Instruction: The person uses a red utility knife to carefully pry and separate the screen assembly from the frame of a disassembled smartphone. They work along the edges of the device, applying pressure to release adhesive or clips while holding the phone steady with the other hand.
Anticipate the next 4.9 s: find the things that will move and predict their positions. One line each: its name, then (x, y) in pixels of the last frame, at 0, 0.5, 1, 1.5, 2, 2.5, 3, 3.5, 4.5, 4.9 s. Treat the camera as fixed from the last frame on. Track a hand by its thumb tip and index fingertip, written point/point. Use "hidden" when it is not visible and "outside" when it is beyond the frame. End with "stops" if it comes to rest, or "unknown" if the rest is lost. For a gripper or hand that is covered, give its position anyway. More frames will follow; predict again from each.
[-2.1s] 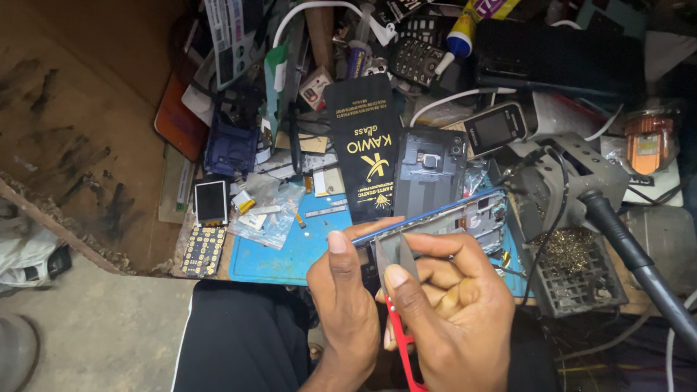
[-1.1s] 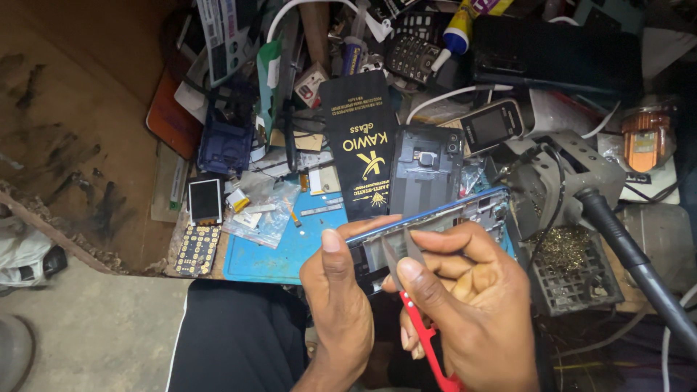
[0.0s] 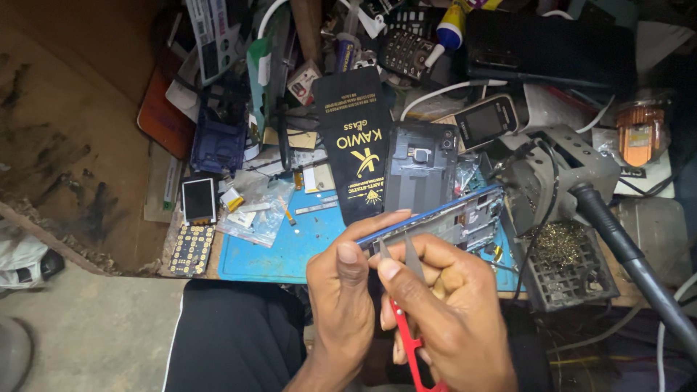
blue disassembled smartphone: (432, 223) (436, 226) (430, 227) (346, 207) (341, 245) (390, 242) (366, 212) (373, 209) (395, 228) (394, 225)
red-handled snips: (405, 323) (383, 324) (381, 320) (462, 290) (449, 312) (500, 274) (485, 289) (419, 318) (385, 339) (372, 333)
left hand: (348, 247)/(397, 223) (341, 238)/(392, 226) (330, 237)/(383, 222) (307, 217)/(299, 182) (306, 221)/(283, 193) (331, 251)/(383, 212) (280, 229)/(351, 190) (364, 258)/(361, 193) (373, 287)/(390, 214) (389, 278)/(386, 210)
right hand: (390, 262)/(374, 266) (382, 262)/(373, 265) (379, 263)/(366, 263) (469, 234)/(459, 222) (438, 243)/(424, 213) (476, 224)/(486, 188) (474, 241)/(487, 226) (412, 268)/(391, 261) (364, 293)/(344, 307) (362, 289)/(345, 303)

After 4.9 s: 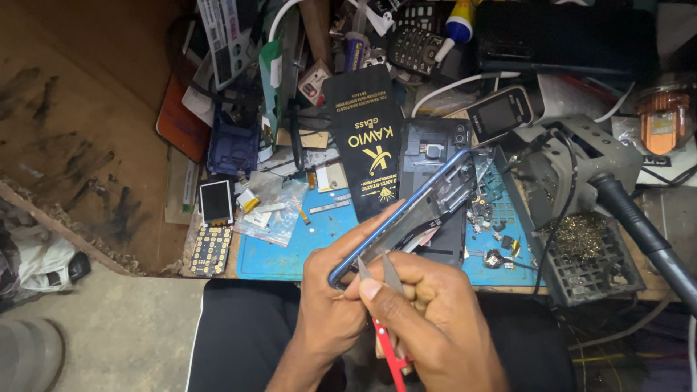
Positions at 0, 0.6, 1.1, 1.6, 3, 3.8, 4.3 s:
blue disassembled smartphone: (404, 223) (406, 222) (417, 232) (403, 220) stops
red-handled snips: (384, 332) (373, 332) (421, 290) (404, 321) (385, 327) (398, 321) (392, 322)
left hand: (400, 277)/(397, 209) (408, 274)/(398, 210) (400, 268)/(405, 226) (391, 260)/(388, 216) (408, 271)/(397, 217) (385, 271)/(395, 219) (393, 262)/(395, 217)
right hand: (373, 288)/(357, 301) (371, 283)/(354, 287) (433, 238)/(415, 244) (392, 272)/(378, 288) (382, 275)/(367, 286) (385, 272)/(371, 287) (385, 269)/(370, 277)

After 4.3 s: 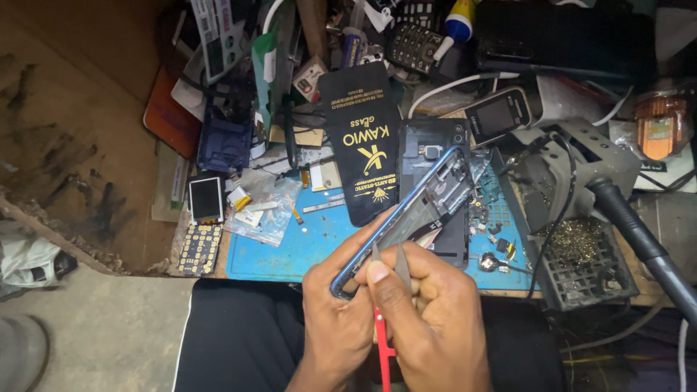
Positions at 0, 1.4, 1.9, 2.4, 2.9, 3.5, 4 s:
red-handled snips: (384, 324) (383, 329) (384, 329) (382, 327) (384, 328) (385, 321) (408, 326)
left hand: (387, 264)/(390, 218) (400, 272)/(392, 217) (391, 267)/(384, 218) (397, 269)/(391, 216) (393, 266)/(386, 217) (381, 262)/(383, 216) (395, 267)/(392, 218)
right hand: (378, 271)/(364, 279) (376, 274)/(360, 280) (375, 278)/(360, 290) (379, 272)/(364, 285) (377, 275)/(362, 292) (384, 268)/(368, 283) (382, 273)/(375, 298)

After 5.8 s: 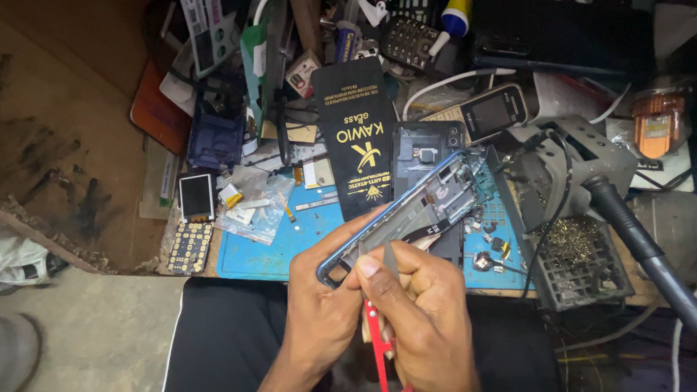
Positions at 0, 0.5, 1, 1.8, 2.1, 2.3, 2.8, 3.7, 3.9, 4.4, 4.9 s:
red-handled snips: (377, 321) (388, 320) (375, 317) (373, 321) (385, 323) (390, 324) (378, 328) (374, 330) (367, 332) (385, 326) (375, 315)
left hand: (380, 260)/(384, 217) (386, 264)/(386, 216) (379, 258)/(382, 215) (378, 262)/(381, 217) (384, 266)/(384, 218) (390, 275)/(388, 220) (386, 268)/(386, 218) (387, 268)/(387, 216) (387, 274)/(388, 216) (391, 269)/(389, 218) (379, 261)/(384, 215)
right hand: (371, 265)/(355, 288) (367, 269)/(357, 293) (370, 261)/(355, 285) (367, 265)/(352, 289) (364, 276)/(355, 296) (364, 280)/(376, 305) (361, 276)/(347, 297) (357, 279)/(344, 302) (358, 277)/(342, 293) (364, 276)/(357, 301) (374, 258)/(358, 280)

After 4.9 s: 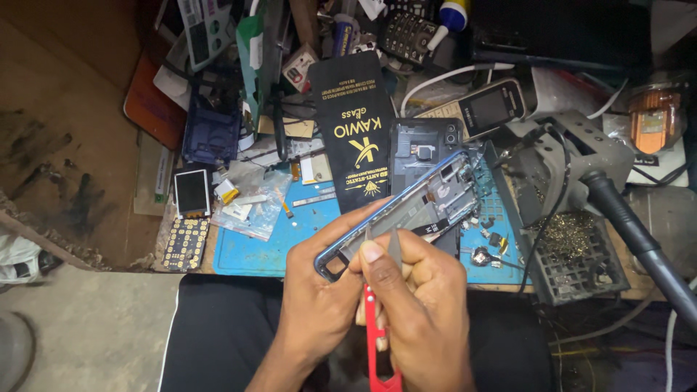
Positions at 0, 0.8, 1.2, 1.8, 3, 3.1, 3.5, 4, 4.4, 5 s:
blue disassembled smartphone: (396, 216) (398, 216) (395, 217) (394, 224) (390, 227) (391, 228) (394, 226) (391, 222) (391, 220) (389, 228)
red-handled snips: (375, 308) (389, 304) (392, 298) (406, 302) (415, 292) (412, 292) (400, 288) (413, 285) (407, 285) (426, 279)
left hand: (378, 254)/(383, 209) (383, 252)/(386, 207) (384, 250)/(385, 208) (379, 259)/(389, 215) (373, 250)/(380, 209) (378, 252)/(382, 210) (376, 249)/(379, 209) (374, 243)/(378, 205) (374, 246)/(377, 205) (370, 242)/(372, 199)
right hand: (374, 251)/(357, 273) (380, 245)/(365, 267) (388, 237)/(370, 260) (390, 252)/(377, 274) (399, 235)/(384, 262) (395, 237)/(379, 260) (394, 232)/(377, 258) (405, 227)/(387, 256) (402, 225)/(383, 255) (445, 212)/(416, 235)

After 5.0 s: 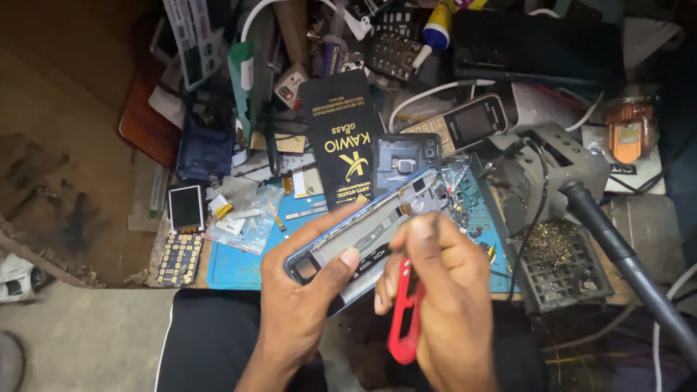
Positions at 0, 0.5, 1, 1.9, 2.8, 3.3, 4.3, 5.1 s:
blue disassembled smartphone: (374, 240) (369, 249) (376, 252) (387, 269) (388, 277) (387, 276) (378, 261) (372, 292)
red-handled snips: (408, 289) (419, 266) (423, 265) (436, 263) (438, 257) (436, 256) (477, 244) (447, 254)
left hand: (355, 254)/(357, 212) (350, 258)/(351, 212) (358, 262)/(357, 215) (312, 235)/(356, 231) (322, 235)/(358, 229) (317, 236)/(353, 232) (303, 223)/(346, 230) (322, 260)/(336, 254)
right hand: (425, 223)/(399, 246) (388, 247)/(385, 199) (384, 243)/(384, 221) (392, 245)/(391, 228) (395, 242)/(397, 232) (402, 247)/(401, 238) (448, 228)/(466, 213) (412, 264)/(429, 217)

